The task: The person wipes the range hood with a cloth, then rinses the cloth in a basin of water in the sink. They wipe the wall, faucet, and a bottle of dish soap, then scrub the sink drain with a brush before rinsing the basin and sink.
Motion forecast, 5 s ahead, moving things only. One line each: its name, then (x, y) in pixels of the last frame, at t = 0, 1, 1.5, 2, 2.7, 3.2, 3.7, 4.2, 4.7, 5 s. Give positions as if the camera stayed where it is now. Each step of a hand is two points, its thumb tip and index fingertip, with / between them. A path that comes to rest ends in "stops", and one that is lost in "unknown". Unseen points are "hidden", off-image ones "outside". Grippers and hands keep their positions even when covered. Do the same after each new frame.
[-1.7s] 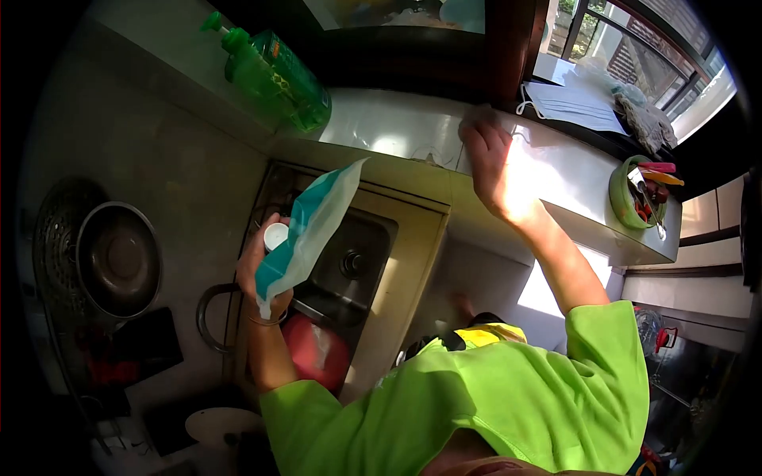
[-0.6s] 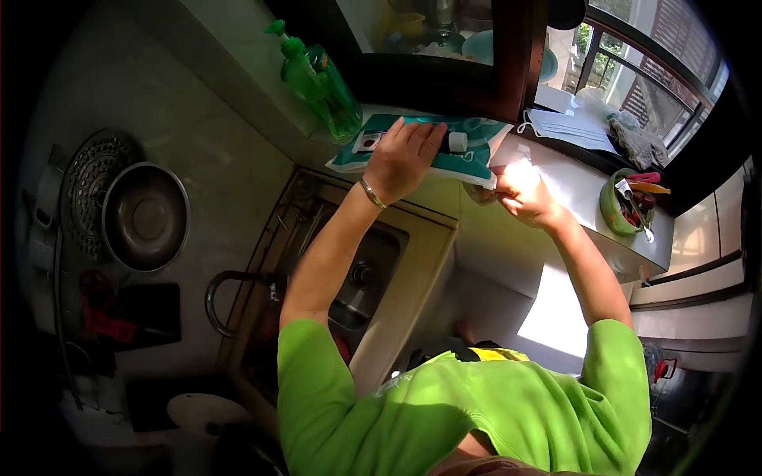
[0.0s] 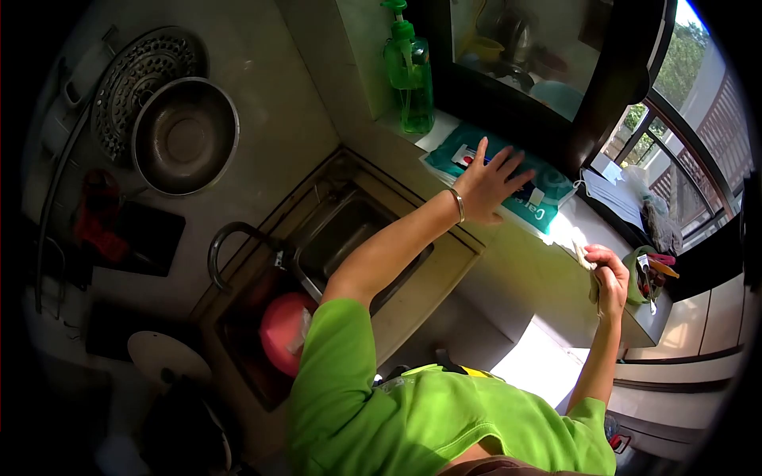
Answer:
green dish soap pump bottle: (410, 79) (404, 80) (396, 74) (397, 71) (339, 97) (306, 139) (288, 158) (312, 170) (308, 166) (308, 165)
small off-white cleaning cloth: (588, 264) (428, 30) (409, 42) (388, 62) (355, 49) (311, 81) (367, 194) (356, 220) (393, 165) (398, 190)
left hand: (500, 217)/(530, 171) (416, 88)/(384, 66) (419, 76)/(386, 66) (417, 78)/(390, 67) (349, 82)/(319, 69) (287, 129)/(273, 105) (235, 171)/(255, 126) (256, 183)/(296, 110) (338, 180)/(290, 149) (328, 185)/(287, 154)
right hand: (599, 274)/(588, 263) (438, 31)/(424, 21) (418, 65)/(407, 40) (407, 86)/(387, 74) (368, 77)/(359, 55) (334, 96)/(321, 70) (378, 192)/(366, 173) (391, 204)/(349, 186) (366, 211)/(386, 160) (363, 211)/(381, 179)

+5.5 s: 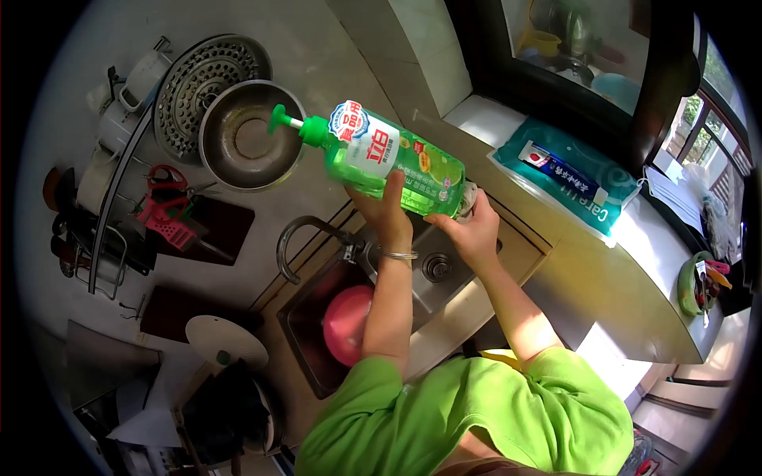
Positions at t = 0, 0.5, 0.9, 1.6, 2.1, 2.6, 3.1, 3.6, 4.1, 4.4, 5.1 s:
green dish soap pump bottle: (391, 161) (366, 190) (365, 166) (359, 117) (443, 63) (471, 70) (481, 71) stops
small off-white cleaning cloth: (468, 198) (467, 78) (456, 121) (463, 103) (484, 137) (516, 81) (491, 103) (430, 68) (396, 45) (403, 51) (422, 96)
left hand: (394, 173)/(359, 155) (374, 204)/(337, 183) (370, 178)/(334, 155) (367, 120)/(336, 96) (447, 64)/(424, 43) (464, 73)/(458, 46) (467, 74)/(454, 52) (441, 129)/(432, 117) (406, 190)/(400, 180) (395, 207)/(389, 198) (398, 218)/(394, 209)
right hand: (431, 215)/(457, 196) (456, 89)/(470, 81) (466, 125)/(460, 118) (473, 108)/(464, 106) (501, 133)/(487, 142) (500, 49)/(498, 48) (476, 86)/(490, 69) (417, 51)/(428, 36) (395, 65)/(392, 56) (409, 76)/(402, 72) (417, 118)/(408, 110)

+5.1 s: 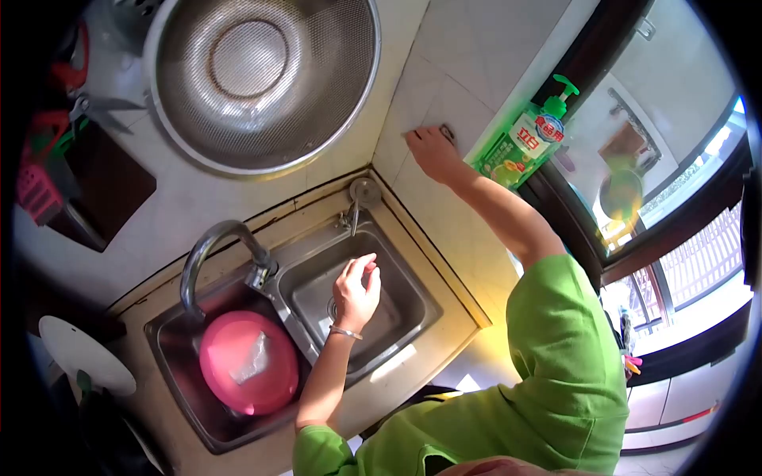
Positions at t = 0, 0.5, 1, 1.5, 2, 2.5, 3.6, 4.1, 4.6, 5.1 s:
small off-white cleaning cloth: (442, 133) (348, 301) (234, 362) (247, 354) (241, 356) (243, 361) (242, 360) (237, 360) (235, 368) (246, 355)
left hand: (375, 269)/(374, 257) (272, 371)/(266, 364) (223, 370)/(211, 362) (233, 356)/(231, 352) (229, 355)/(240, 348) (234, 356)/(226, 350) (222, 349)/(226, 348) (224, 348)/(241, 349) (223, 358)/(238, 353) (234, 353)/(228, 350)
right hand: (421, 152)/(416, 137) (340, 281)/(343, 287) (238, 358)/(231, 351) (242, 348)/(243, 338) (217, 346)/(224, 350) (253, 362)/(250, 350) (236, 340)/(245, 340) (235, 359)/(230, 347) (216, 363)/(223, 363) (250, 347)/(249, 343)

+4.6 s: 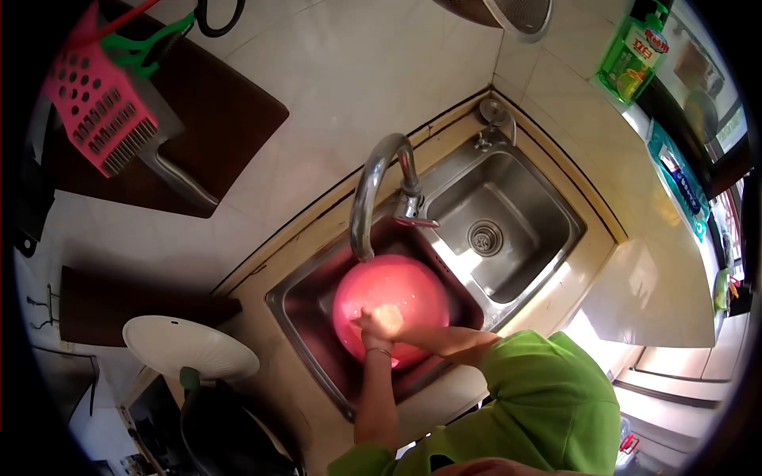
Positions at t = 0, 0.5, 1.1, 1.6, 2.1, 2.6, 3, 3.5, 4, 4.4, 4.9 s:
small off-white cleaning cloth: (375, 321) (383, 306) (369, 329) (374, 323) (381, 321) (439, 332) hidden outside outside hidden hidden
left hand: (359, 313)/(374, 304) (366, 306)/(358, 305) (345, 311)/(361, 313) (366, 309)/(384, 311) (365, 315)/(349, 304) (356, 326)/(356, 326) (427, 308)/(418, 306) (483, 283)/(448, 277) (486, 288)/(451, 279) stops
right hand: (358, 319)/(364, 317) (390, 295)/(388, 291) (363, 354)/(357, 347) (359, 322)/(368, 324) (378, 323)/(388, 319) (441, 337)/(422, 323) unknown

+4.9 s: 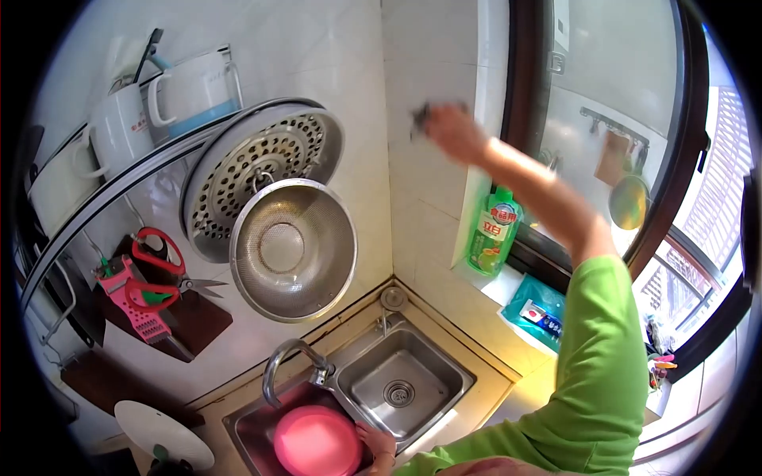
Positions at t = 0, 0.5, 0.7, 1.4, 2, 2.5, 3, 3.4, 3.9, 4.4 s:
small off-white cleaning cloth: (429, 119) (442, 126) (438, 110) (285, 19) (308, 61) (377, 46) (377, 131) (376, 176) (336, 192) hidden
right hand: (436, 135)/(434, 132) (452, 140)/(447, 134) (446, 128)/(445, 125) (295, 31)/(291, 20) (318, 83)/(304, 75) (370, 55)/(368, 42) (364, 152)/(367, 130) (364, 196)/(361, 181) (336, 203)/(332, 197) (395, 177)/(394, 166)

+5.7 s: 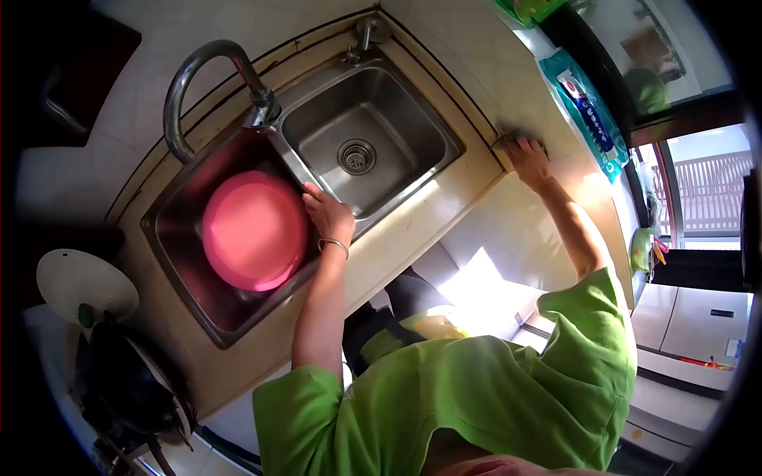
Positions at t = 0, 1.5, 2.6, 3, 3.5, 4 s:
small off-white cleaning cloth: (513, 140) (433, 92) (228, 356) (216, 224) (258, 232) (254, 234)
left hand: (332, 204)/(303, 186) (334, 204)/(303, 183) (193, 366)/(190, 354) (190, 334)/(189, 326) (235, 255)/(230, 253) (254, 243)/(239, 234)
right hand: (512, 155)/(506, 145) (440, 108)/(432, 101) (238, 380)/(231, 373) (221, 238)/(217, 232) (255, 231)/(257, 227) (269, 236)/(265, 232)

